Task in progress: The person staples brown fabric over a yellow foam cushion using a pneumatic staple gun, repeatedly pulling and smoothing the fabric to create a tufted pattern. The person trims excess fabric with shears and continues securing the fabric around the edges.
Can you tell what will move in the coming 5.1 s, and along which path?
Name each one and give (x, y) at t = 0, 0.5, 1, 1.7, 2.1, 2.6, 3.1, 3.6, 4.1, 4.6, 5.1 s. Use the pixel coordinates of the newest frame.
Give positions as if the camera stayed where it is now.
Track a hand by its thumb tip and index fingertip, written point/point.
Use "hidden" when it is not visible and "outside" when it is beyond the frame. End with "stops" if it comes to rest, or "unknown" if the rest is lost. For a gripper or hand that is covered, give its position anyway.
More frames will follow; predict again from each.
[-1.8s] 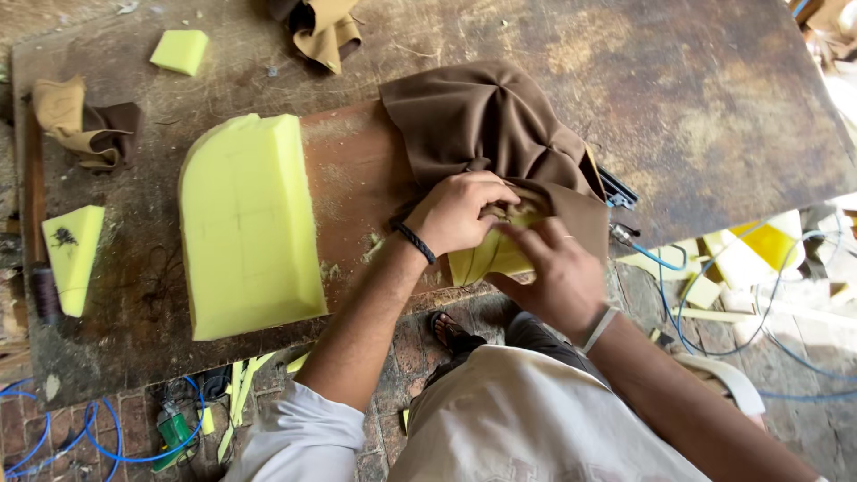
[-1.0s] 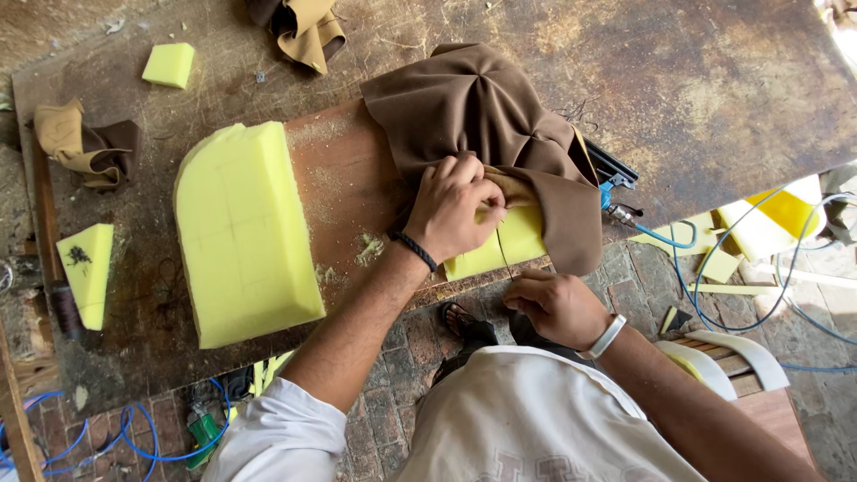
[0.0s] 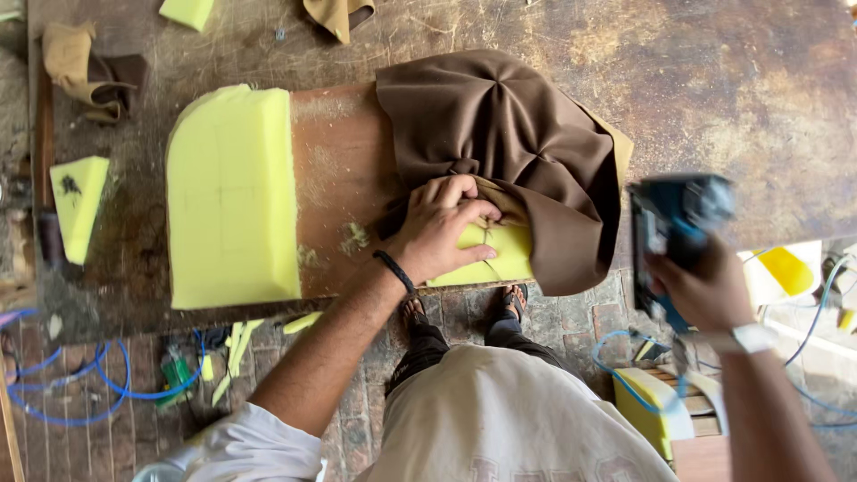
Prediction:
brown tufted fabric with tan backing: (506, 145) (499, 130) (502, 128) (498, 128) (498, 130) (503, 145) (499, 144) (497, 140) (498, 139) (503, 143) (504, 146)
blue pneumatic staple gun: (676, 241) (547, 282) (541, 278) (532, 272) (538, 268) (555, 311) (555, 293) (537, 270) (544, 274) (546, 288) (565, 310)
left hand: (493, 258)/(490, 218) (510, 264)/(513, 218) (517, 268)/(516, 221) (506, 212)/(507, 216) (509, 223)/(511, 221) (491, 220)/(498, 216) (493, 224)/(497, 219) (500, 223)/(504, 220) (509, 226)/(512, 221) (509, 229)/(513, 223) (504, 230)/(506, 222)
right hand: (644, 250)/(660, 247) (552, 310)/(561, 311) (556, 304)/(570, 316) (549, 306)/(562, 323) (551, 313)/(565, 330) (550, 337)/(549, 314) (540, 327)/(555, 341) (555, 321)/(571, 328) (575, 326)/(591, 341) (553, 331)/(563, 340) (552, 349)/(564, 364)

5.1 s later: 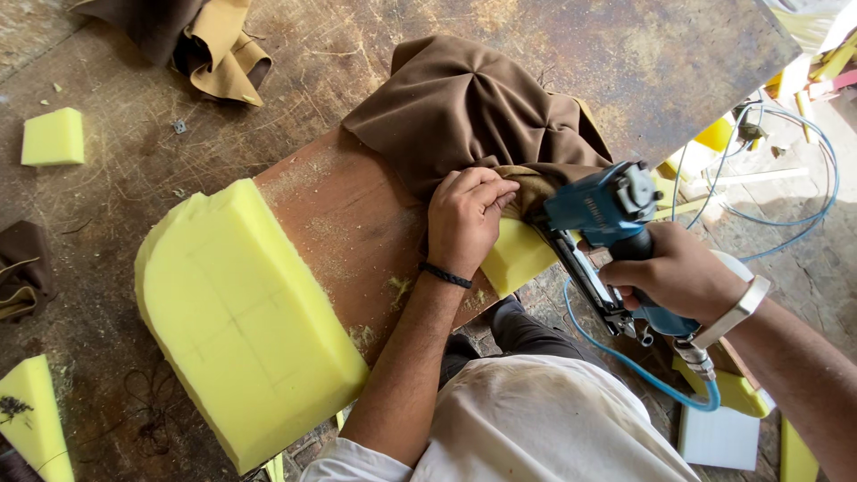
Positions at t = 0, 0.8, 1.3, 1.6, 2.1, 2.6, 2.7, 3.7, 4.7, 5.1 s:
brown tufted fabric with tan backing: (475, 114) (473, 113) (481, 120) (465, 130) (456, 162) (480, 147) (480, 148) (506, 164) (489, 192) (480, 194)
blue pneumatic staple gun: (612, 234) (588, 226) (652, 77) (580, 50) (597, 48) stops
left hand: (513, 193)/(512, 184) (513, 187)/(513, 180) (484, 181)/(482, 146) (477, 209)/(483, 204) (505, 291)/(500, 266) (358, 128)/(324, 132) (360, 143)/(331, 147) (402, 192)/(432, 192) (457, 133)/(452, 131) (488, 111)/(467, 123)
right hand: (605, 278)/(621, 286) (587, 270)/(602, 277) (644, 111)/(651, 104) (564, 88)/(546, 39) (502, 65)/(465, 83) (528, 50)/(516, 34) (530, 57)/(522, 34) (590, 184)/(566, 168) (506, 133)/(498, 111) (484, 128)/(483, 111)

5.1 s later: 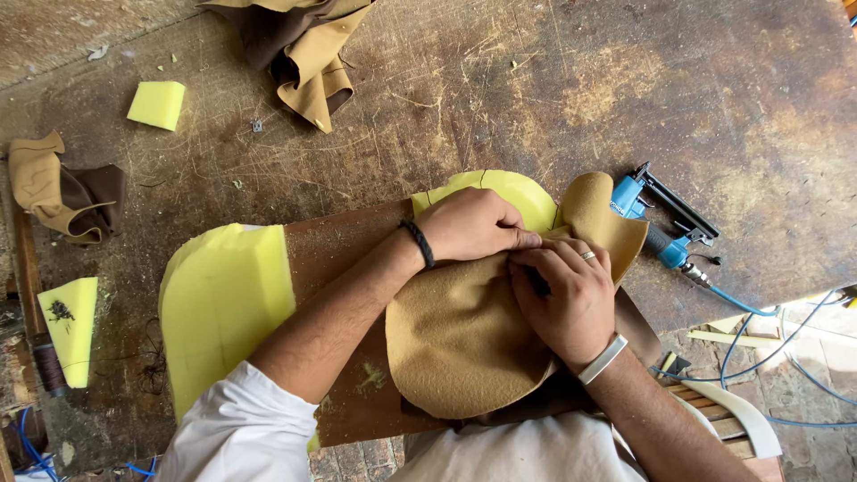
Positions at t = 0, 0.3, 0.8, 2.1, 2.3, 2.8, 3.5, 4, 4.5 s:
brown tufted fabric with tan backing: (493, 319) (494, 312) (490, 309) (531, 293) (524, 291) (532, 298) (491, 332) stops
blue pneumatic staple gun: (660, 217) (660, 217) (660, 217) (650, 204) (646, 200) (750, 264) (585, 265) (589, 273) (582, 278)
left hand: (531, 242)/(508, 241) (474, 165)/(476, 184) (452, 143)/(450, 154) (488, 277)/(499, 227) (483, 271)/(496, 222) (506, 276)/(510, 226) (476, 236)/(476, 246) (521, 196)/(505, 195) (530, 199)/(516, 203)
right hand: (514, 270)/(519, 255) (503, 264)/(518, 243) (489, 243)/(485, 227) (613, 256)/(651, 217) (618, 241)/(653, 193) (705, 307)/(715, 298) (571, 299)/(582, 303) (573, 308)/(574, 304) (562, 306)/(569, 307)

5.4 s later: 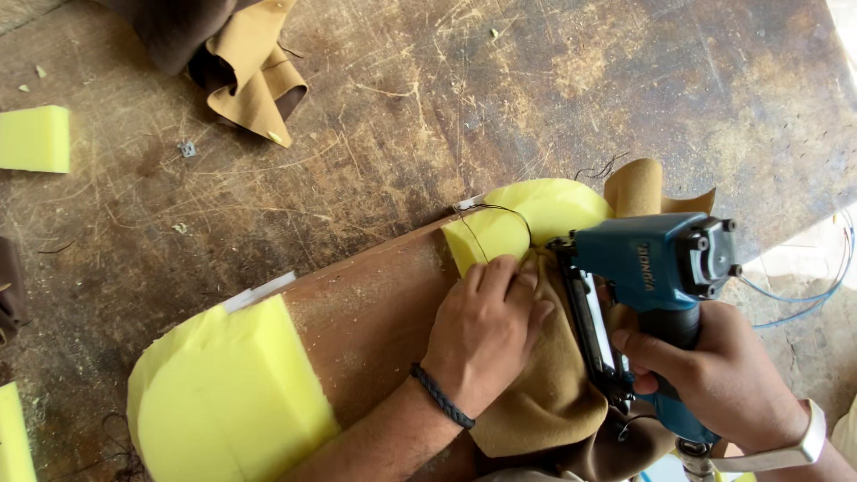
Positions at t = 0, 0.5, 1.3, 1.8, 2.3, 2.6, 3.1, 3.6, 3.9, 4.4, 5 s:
brown tufted fabric with tan backing: (556, 375) (575, 383) (572, 384) (564, 384) (567, 394) (562, 373) (583, 302) (547, 287) (519, 253) (541, 264) (500, 263)
blue pneumatic staple gun: (649, 301) (628, 292) (651, 295) (637, 291) (623, 278) (658, 274) (677, 143) (700, 159) stops
left hand: (536, 307)/(525, 273) (537, 336)/(527, 323) (547, 309)/(533, 303) (541, 311)/(529, 307) (550, 311)/(532, 309) (537, 293)/(522, 299) (572, 382)/(541, 300) (406, 194)/(428, 168) (373, 116)/(358, 102) (434, 301)/(403, 305) (606, 289)/(559, 264)
right hand: (628, 348)/(632, 336) (625, 339)/(643, 347) (629, 324)/(644, 336) (618, 338)/(635, 345) (618, 323)/(613, 320) (642, 318)/(654, 311) (655, 174)/(676, 117) (599, 213)/(581, 149) (650, 176)/(619, 171) (648, 237)/(636, 184) (674, 237)/(647, 235)

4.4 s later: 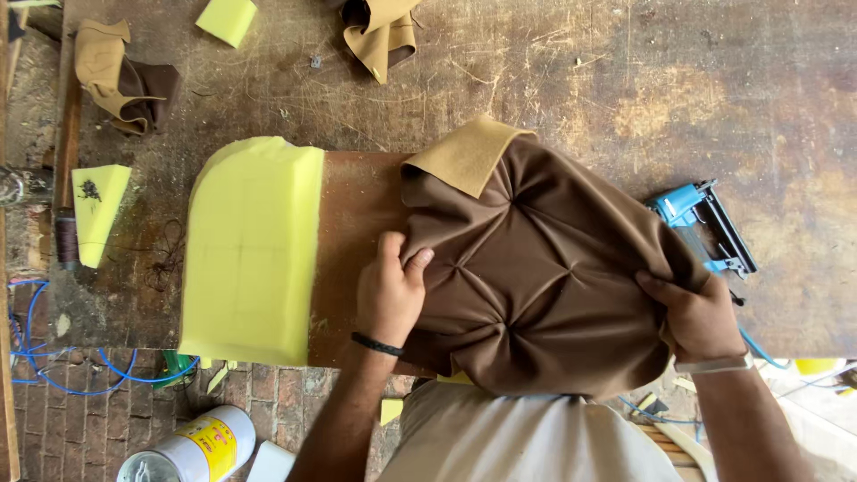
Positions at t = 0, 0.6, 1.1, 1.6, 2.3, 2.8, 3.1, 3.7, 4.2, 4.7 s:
brown tufted fabric with tan backing: (536, 261) (489, 220) (466, 214) (453, 205) (460, 193) (453, 190) (463, 178) (457, 178) (469, 177) (470, 183)
blue pneumatic staple gun: (703, 225) (703, 225) (703, 225) (703, 225) (703, 225) (678, 205) (688, 224) (598, 222) (620, 231) (629, 225)
left hand: (434, 245)/(410, 239) (566, 275)/(535, 237) (438, 231)/(425, 210) (611, 276)/(601, 245) (511, 262)/(511, 243) (509, 247)/(504, 242) (514, 245)/(507, 243) (527, 237)/(522, 238) (529, 234)/(527, 235) (535, 263)/(536, 251)
right hand: (637, 273)/(647, 227) (640, 252)/(616, 241) (514, 245)/(497, 220) (530, 246)/(521, 228) (659, 287)/(649, 299) (645, 225)/(684, 179) (668, 239)/(637, 199) (632, 223)/(653, 221) (642, 240)/(662, 233) (661, 242)/(660, 227)

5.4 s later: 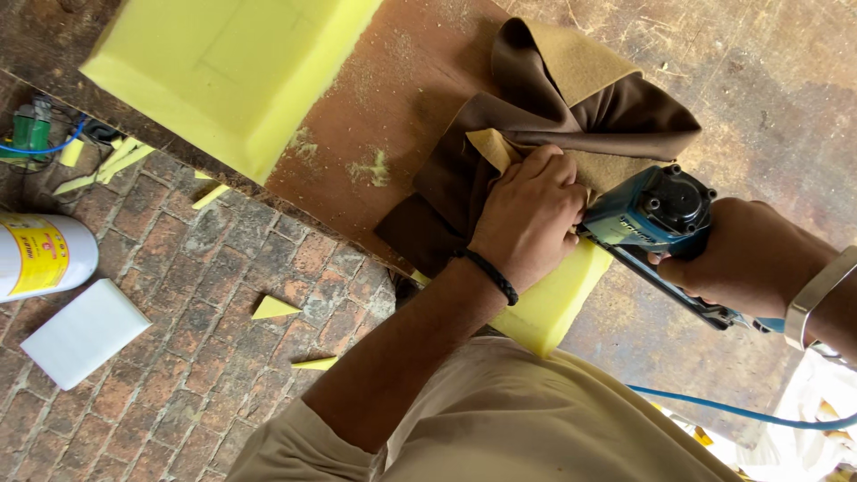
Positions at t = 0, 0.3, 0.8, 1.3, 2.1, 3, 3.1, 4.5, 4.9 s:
brown tufted fabric with tan backing: (549, 127) (546, 121) (546, 124) (552, 125) (553, 133) (558, 136) (556, 139) (491, 184) (480, 179)
blue pneumatic staple gun: (663, 234) (687, 241) (679, 240) (636, 231) (669, 259) (638, 258) (647, 260) (674, 274) (674, 274)
left hand: (572, 233)/(569, 215) (561, 220)/(558, 223) (560, 221)/(556, 226) (566, 221)/(565, 221) (561, 223)/(557, 224) (563, 234)/(563, 230) (560, 233)/(559, 231) (588, 335)/(587, 316) (530, 212)/(508, 156)
right hand: (668, 276)/(684, 270) (671, 279)/(662, 255) (662, 277)/(676, 280) (656, 276)/(676, 280) (678, 304)/(690, 290) (667, 304)/(683, 310) (664, 301)/(674, 309) (583, 244)/(576, 230) (589, 232)/(593, 216)

